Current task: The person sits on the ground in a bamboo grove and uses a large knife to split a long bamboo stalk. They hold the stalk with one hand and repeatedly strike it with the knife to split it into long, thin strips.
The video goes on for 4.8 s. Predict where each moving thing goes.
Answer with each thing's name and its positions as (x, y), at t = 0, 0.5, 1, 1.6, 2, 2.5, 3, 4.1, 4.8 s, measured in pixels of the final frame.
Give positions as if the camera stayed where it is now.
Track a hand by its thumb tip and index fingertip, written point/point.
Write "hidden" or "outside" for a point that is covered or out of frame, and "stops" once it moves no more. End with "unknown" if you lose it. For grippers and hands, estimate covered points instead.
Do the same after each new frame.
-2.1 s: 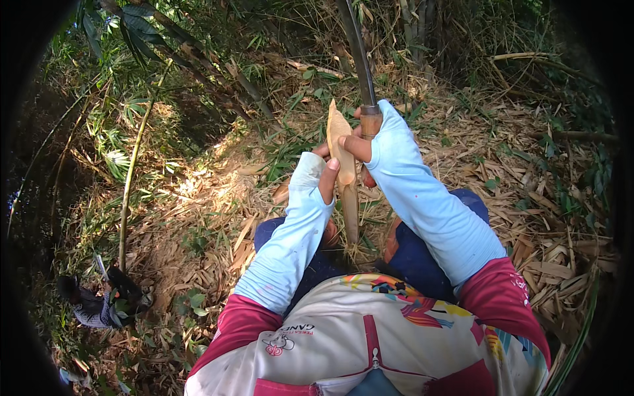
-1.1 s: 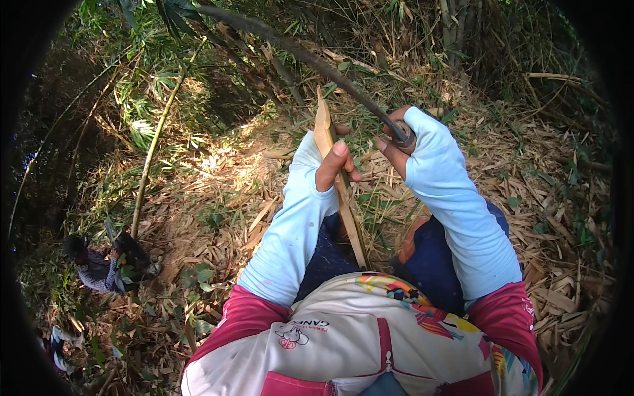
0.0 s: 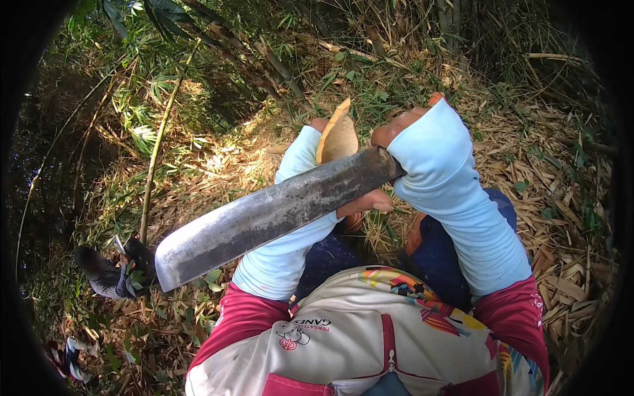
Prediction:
large machete with wooden handle: (297, 201) (292, 197) (282, 170) (264, 156) (274, 157) (275, 165) (273, 181) (291, 184) (212, 144)
pointed split bamboo strip: (335, 153) (324, 147) (296, 135) (296, 117) (310, 118) (307, 124) (306, 140) (306, 151) (235, 165)
left hand: (390, 208)/(354, 137) (388, 195)/(341, 119) (348, 181)/(301, 107) (353, 169)/(312, 112) (358, 167)/(315, 115) (362, 179)/(326, 128) (365, 191)/(327, 143) (358, 194)/(312, 157) (246, 140)/(245, 110)
right hand: (391, 162)/(382, 149) (389, 159)/(382, 145) (378, 152)/(368, 141) (352, 141)/(347, 122) (364, 137)/(368, 128) (365, 148)/(365, 132) (367, 168)/(357, 127) (379, 162)/(361, 136) (295, 109)/(285, 103)

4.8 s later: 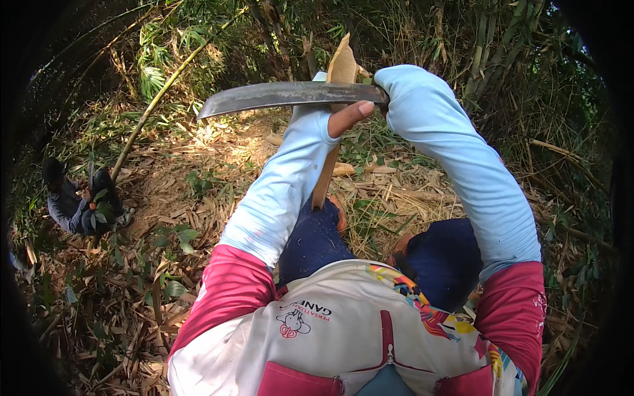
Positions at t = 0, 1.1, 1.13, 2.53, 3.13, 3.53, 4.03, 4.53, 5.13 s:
large machete with wooden handle: (307, 93) (306, 82) (307, 82) (299, 113) (317, 91) (332, 116) (333, 127) (349, 152) (497, 121)
pointed split bamboo strip: (335, 119) (332, 120) (332, 120) (324, 125) (332, 128) (338, 164) (344, 175) (342, 192) (315, 196)
left hand: (375, 104)/(358, 83) (374, 100)/(361, 90) (373, 100)/(359, 90) (361, 115)/(351, 107) (371, 133)/(349, 94) (373, 149)/(361, 117) (377, 161)/(368, 131) (365, 182)/(362, 151) (342, 198)/(338, 162)
right hand: (396, 104)/(390, 96) (382, 77)/(388, 85) (387, 80)/(391, 84) (392, 103)/(376, 80) (412, 107)/(399, 81) (411, 138)/(398, 114) (406, 148)/(400, 126) (409, 162)/(404, 147) (483, 144)/(482, 145)

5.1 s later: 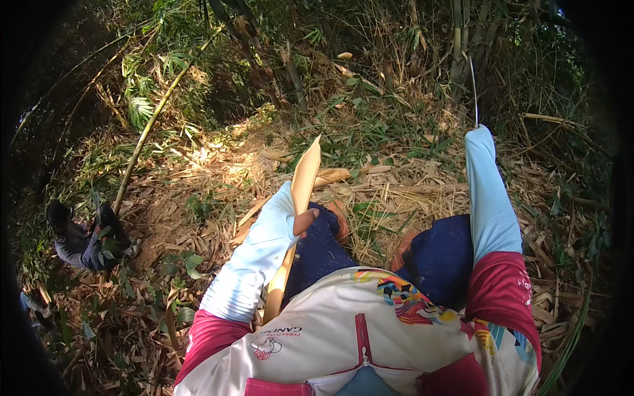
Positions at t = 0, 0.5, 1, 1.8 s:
large machete with wooden handle: (475, 99) (419, 68) (318, 178) (340, 152)
pointed split bamboo strip: (295, 216) (325, 198) (338, 199) (325, 205)
left hand: (322, 214)/(313, 178) (349, 183)/(338, 177) (361, 192)/(355, 192) (348, 186)/(343, 188)
right hand: (465, 126)/(465, 127) (406, 132)/(414, 130) (389, 180)/(380, 162) (401, 156)/(392, 144)

